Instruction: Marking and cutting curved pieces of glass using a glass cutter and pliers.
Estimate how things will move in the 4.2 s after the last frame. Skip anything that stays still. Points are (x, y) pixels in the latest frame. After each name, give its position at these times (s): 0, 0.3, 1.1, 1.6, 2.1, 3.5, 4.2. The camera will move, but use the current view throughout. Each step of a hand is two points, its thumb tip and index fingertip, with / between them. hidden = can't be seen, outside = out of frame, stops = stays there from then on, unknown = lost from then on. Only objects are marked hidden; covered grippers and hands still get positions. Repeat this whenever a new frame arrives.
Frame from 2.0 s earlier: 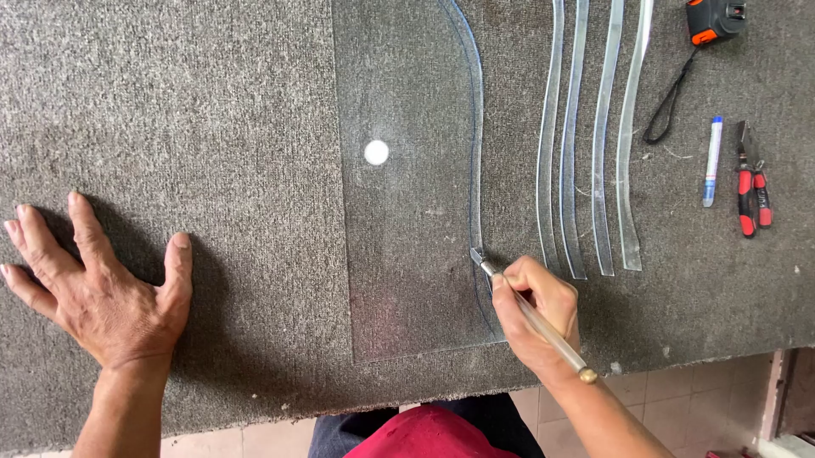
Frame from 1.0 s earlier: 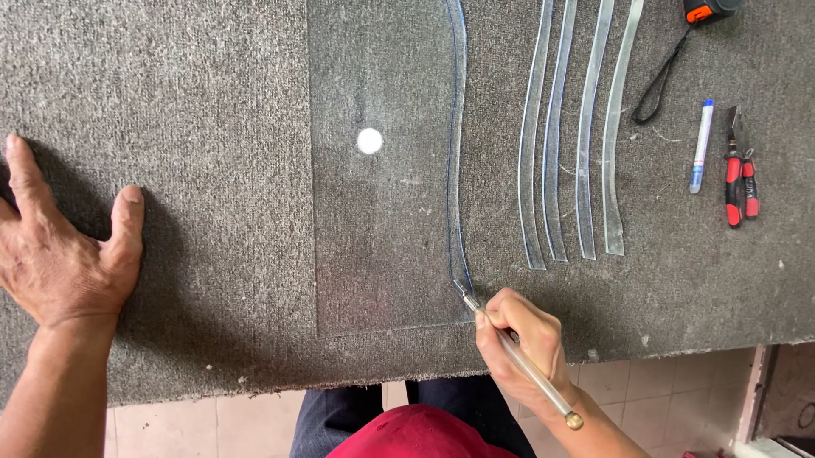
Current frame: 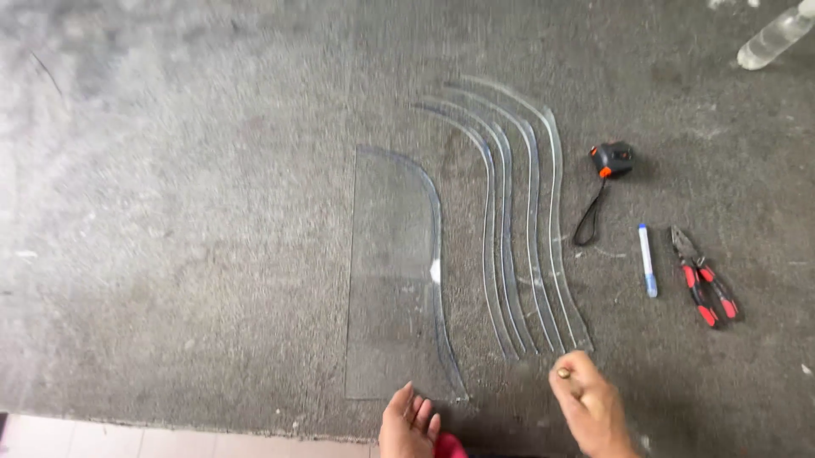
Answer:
glass cutter with brass end: (568, 382) (620, 340) (625, 345) stops
red and black pliers: (699, 275) (699, 275) (691, 294) (515, 384) (485, 379) (480, 385) (475, 391)
glass sheet with curved edge: (396, 280) (392, 290) (391, 274) (374, 282) (370, 280) stops
left hand: (400, 391)/(409, 387) (390, 384)/(390, 401) (381, 380)/(388, 379) (382, 384)/(392, 390) (385, 386)/(395, 392) (385, 391)/(396, 399) (381, 395)/(393, 401)
right hand: (555, 373)/(560, 372) (621, 361)/(626, 340) (696, 312)/(683, 309) (556, 381)/(528, 382) (525, 369)/(508, 373) (514, 370)/(504, 373) (511, 377)/(498, 381)

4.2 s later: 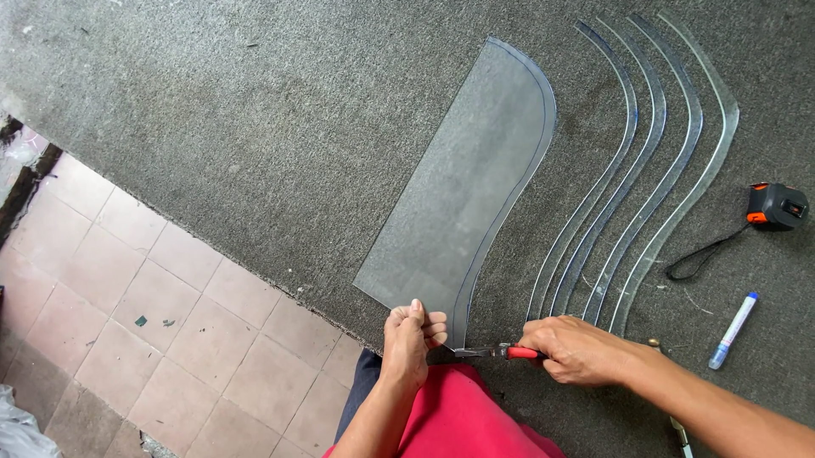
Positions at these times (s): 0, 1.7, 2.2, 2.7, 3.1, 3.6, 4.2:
red and black pliers: (507, 352) (588, 357) (579, 367) (733, 361) outside outside outside
glass sheet with curved edge: (466, 188) hidden hidden hidden (487, 204) stops
curved blue-marked glass strip: (605, 178) (605, 178) (605, 178) (605, 178) (605, 178) (605, 178) (604, 204)
right hand: (549, 361)/(534, 357) (619, 370)/(620, 365) (610, 381)/(601, 377) (714, 400)/(706, 390) (788, 423)/(808, 435) (769, 439)/(796, 452) (770, 442)/(791, 455)

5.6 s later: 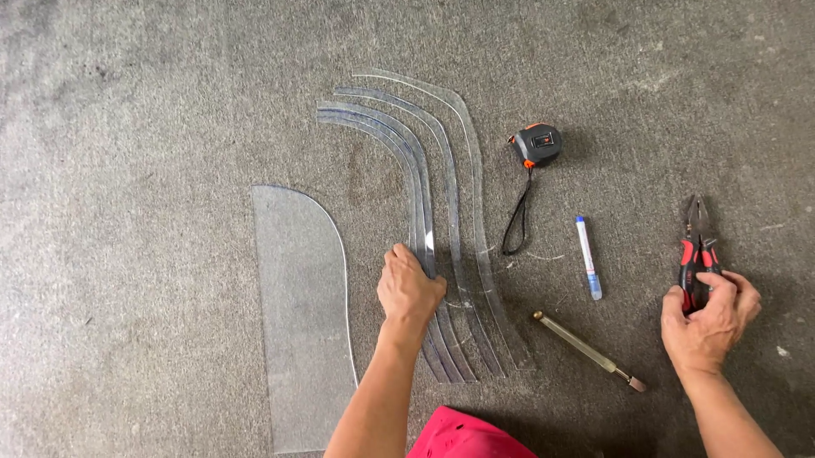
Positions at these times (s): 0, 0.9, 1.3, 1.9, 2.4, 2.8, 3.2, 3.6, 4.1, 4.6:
curved clear glass strip with angular bend: (479, 204) (479, 204) (479, 204) (466, 196) (467, 197) (465, 186) (466, 191) (462, 183) stops
curved blue-marked glass strip: (453, 210) (453, 210) (446, 201) (449, 200) (450, 201) (448, 185) stops
curved blue-marked glass strip: (429, 216) (429, 213) (436, 204) (440, 202) (442, 204) (440, 187) stops
curved blue-marked glass strip: (420, 219) (421, 215) (427, 206) (432, 204) (435, 206) (431, 190) stops
curved blue-marked glass strip: (413, 221) (414, 219) (419, 210) (425, 208) (429, 210) (429, 201) (429, 201) (429, 201) (427, 195) (427, 192)
left hand: (440, 281)/(404, 258) (439, 272)/(401, 247) (450, 255)/(415, 237) (437, 284)/(415, 251) (455, 362)/(419, 276) (466, 369)/(439, 295) (450, 332)/(432, 291) (473, 364)/(433, 280) (463, 350)/(426, 264) (440, 291)/(409, 244)
right hand: (677, 294)/(703, 285) (460, 396)/(465, 357) (477, 374)/(499, 330) (483, 315)/(498, 280) (482, 271)/(490, 255) (473, 166)/(476, 145) (467, 138)/(474, 126) (469, 141)/(469, 138) (475, 165)/(475, 165) (479, 206)/(483, 220)

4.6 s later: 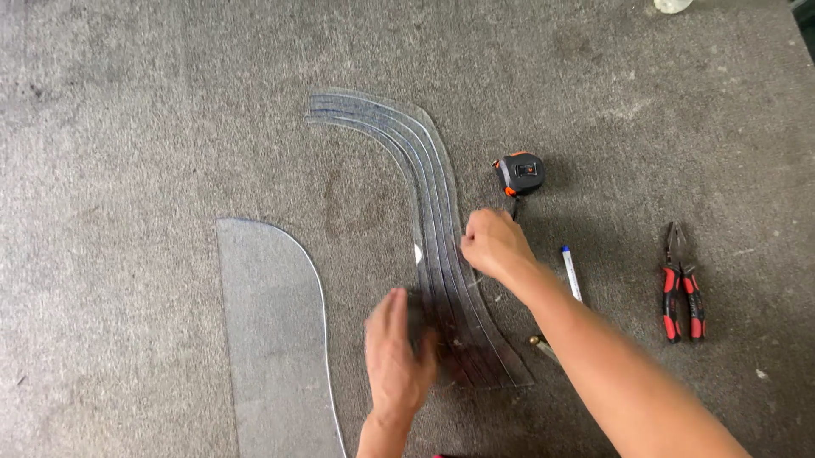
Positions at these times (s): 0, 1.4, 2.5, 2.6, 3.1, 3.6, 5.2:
blue and white marker: (572, 276) (572, 276) (572, 276) (572, 276) (572, 276) (572, 276) outside
glass sheet with curved edge: (276, 343) (276, 343) (276, 343) (276, 343) (276, 343) (292, 341) (292, 363)
left hand: (435, 334)/(400, 286) (429, 353)/(404, 285) (475, 395)/(425, 317) (478, 393)/(427, 315) (471, 392)/(418, 313) (282, 400)/(239, 414) (162, 391)/(143, 389)
right hand: (468, 241)/(472, 255) (504, 325)/(506, 305) (513, 387)/(515, 354) (514, 384)/(516, 350) (514, 380)/(514, 342) (652, 347)/(667, 340) outside/(287, 448)

